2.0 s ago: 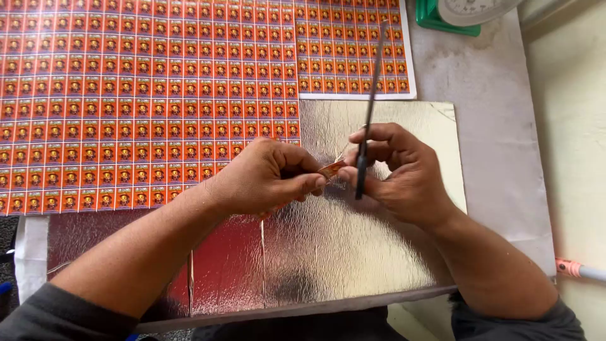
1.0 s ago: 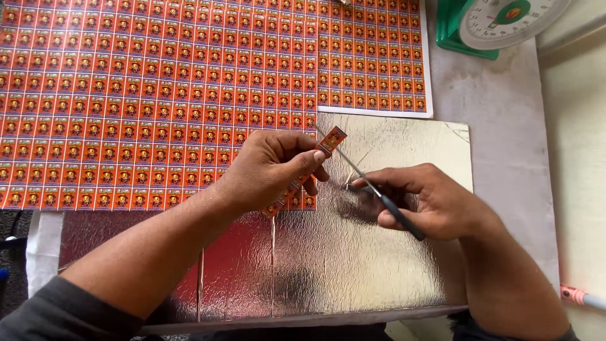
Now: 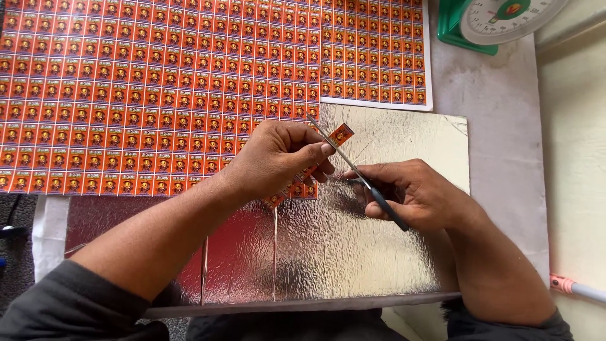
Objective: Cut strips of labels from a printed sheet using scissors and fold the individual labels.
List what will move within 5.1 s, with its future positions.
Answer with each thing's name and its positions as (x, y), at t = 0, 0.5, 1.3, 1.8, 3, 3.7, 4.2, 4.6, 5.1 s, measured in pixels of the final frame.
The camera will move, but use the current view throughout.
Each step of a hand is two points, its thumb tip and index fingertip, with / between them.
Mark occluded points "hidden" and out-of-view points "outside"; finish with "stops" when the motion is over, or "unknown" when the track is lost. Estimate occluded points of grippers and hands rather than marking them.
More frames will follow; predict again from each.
black-handled scissors: (363, 179) (364, 179) (363, 179) (363, 178) (362, 179) (363, 179) (361, 178) (363, 178) (380, 140)
strip of orange labels: (309, 170) (309, 169) (308, 170) (308, 169) (307, 171) (308, 171) (307, 173) (303, 178) (339, 173)
left hand: (329, 149)/(334, 155) (329, 147)/(334, 155) (329, 148)/(332, 155) (329, 148)/(332, 157) (330, 150)/(333, 157) (328, 150)/(331, 158) (329, 150)/(331, 158) (330, 153)/(332, 159) (338, 177)/(337, 175)
right hand: (364, 209)/(346, 174) (366, 209)/(349, 173) (364, 207)/(347, 170) (365, 209)/(348, 172) (364, 211)/(346, 172) (364, 212)/(348, 171) (363, 213)/(346, 171) (359, 211)/(344, 170) (354, 184)/(361, 143)

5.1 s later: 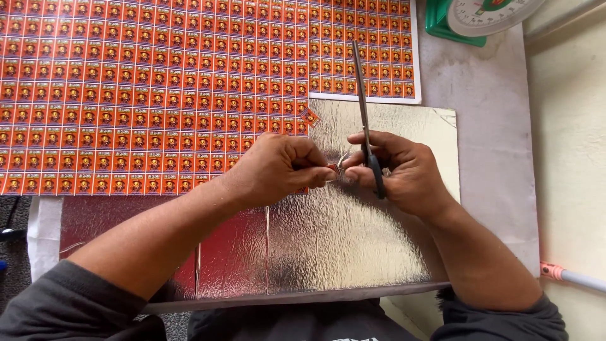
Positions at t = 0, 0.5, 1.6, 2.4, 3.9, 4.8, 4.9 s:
black-handled scissors: (366, 134) (361, 145) (365, 175) stops
strip of orange labels: (327, 169) (337, 175) (300, 178) stops
left hand: (326, 172)/(325, 170) (335, 180)/(336, 180) (321, 152)/(329, 147) stops
right hand: (343, 178)/(348, 138) (342, 183)/(345, 149) (364, 208)/(347, 176) stops

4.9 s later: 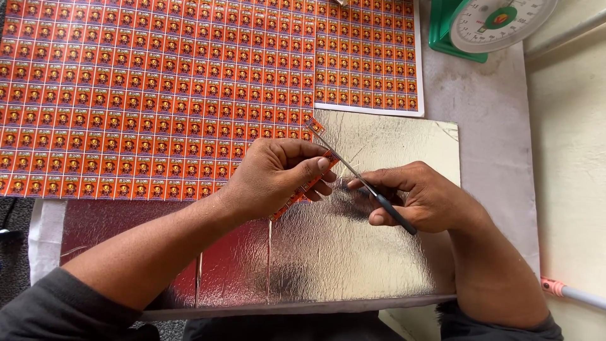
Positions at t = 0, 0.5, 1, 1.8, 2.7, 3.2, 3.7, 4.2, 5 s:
black-handled scissors: (365, 185) (365, 184) (366, 185) (369, 191) (381, 154) (385, 144) (365, 178) (357, 184) (355, 182)
strip of orange labels: (304, 189) (304, 188) (304, 190) (305, 205) (310, 210) (334, 169) (319, 135) (322, 143) (323, 143)
left hand: (327, 164)/(334, 160) (327, 165)/(334, 163) (327, 166)/(334, 164) (333, 176)/(340, 176) (337, 192)/(342, 181) (335, 185)/(339, 182) (314, 147)/(324, 145) (317, 153)/(327, 155) (317, 151)/(326, 153)
right hand: (366, 220)/(350, 186) (366, 221)/(350, 186) (366, 221)/(348, 181) (375, 227)/(360, 199) (361, 197)/(363, 160) (364, 179)/(371, 146) (355, 213)/(345, 181) (351, 215)/(338, 180) (351, 213)/(339, 177)

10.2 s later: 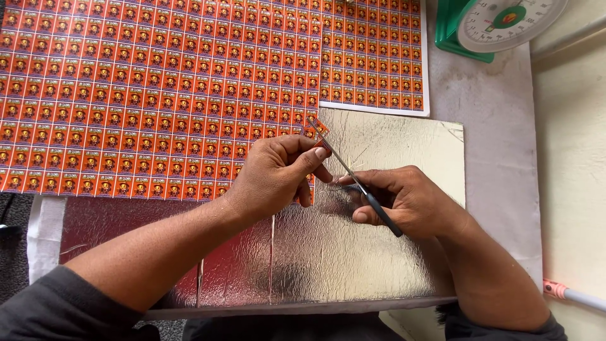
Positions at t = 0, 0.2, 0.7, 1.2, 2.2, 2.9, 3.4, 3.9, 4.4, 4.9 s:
black-handled scissors: (359, 184) (358, 183) (358, 184) (358, 183) (360, 185) (377, 161) (373, 171) (366, 162) (382, 178) (420, 183)
strip of orange labels: (323, 147) (323, 146) (323, 147) (323, 147) (325, 149) hidden hidden (311, 194) (338, 202) (336, 188)
left hand: (323, 152)/(330, 155) (323, 152)/(329, 156) (323, 153)/(329, 157) (322, 153)/(330, 157) (325, 154)/(333, 158) (337, 186)/(340, 187) (334, 203)/(349, 202) (331, 185)/(343, 182) (324, 202)/(366, 166) (331, 194)/(350, 151)
right hand: (352, 215)/(342, 182) (352, 215)/(342, 183) (354, 215)/(343, 184) (355, 216)/(344, 184) (356, 217)/(347, 185) (368, 201)/(366, 171) (365, 215)/(363, 179) (383, 184)/(381, 159) (404, 201)/(399, 172) (438, 212)/(438, 179)

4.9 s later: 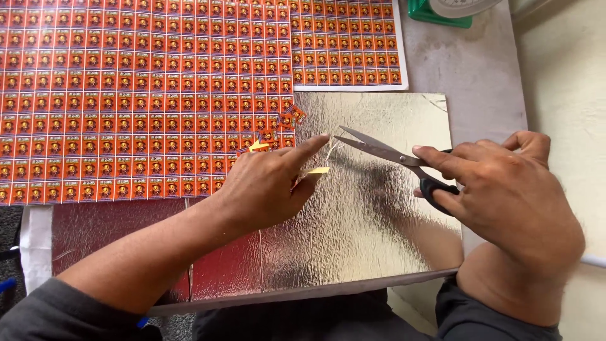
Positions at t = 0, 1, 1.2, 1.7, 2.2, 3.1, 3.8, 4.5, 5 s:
black-handled scissors: (401, 158) (350, 153) (343, 153) (340, 157) (343, 158) (339, 159) stops
strip of orange labels: (316, 171) (275, 128) (279, 127) (286, 129) stops
left hand: (312, 179)/(326, 134) (295, 144)/(306, 139) (308, 148)/(301, 144) (302, 157)/(306, 155) (292, 154)/(310, 153) (297, 160)/(300, 160) (301, 160)/(298, 162) (295, 155)/(305, 162) (295, 162)/(303, 167)
right hand: (423, 186)/(419, 153) (377, 155)/(366, 139) (370, 153)/(361, 139) (372, 146)/(358, 143) (378, 159)/(359, 144) (370, 154)/(357, 146) (372, 163)/(357, 149) (376, 167)/(359, 150) (377, 168)/(359, 152)

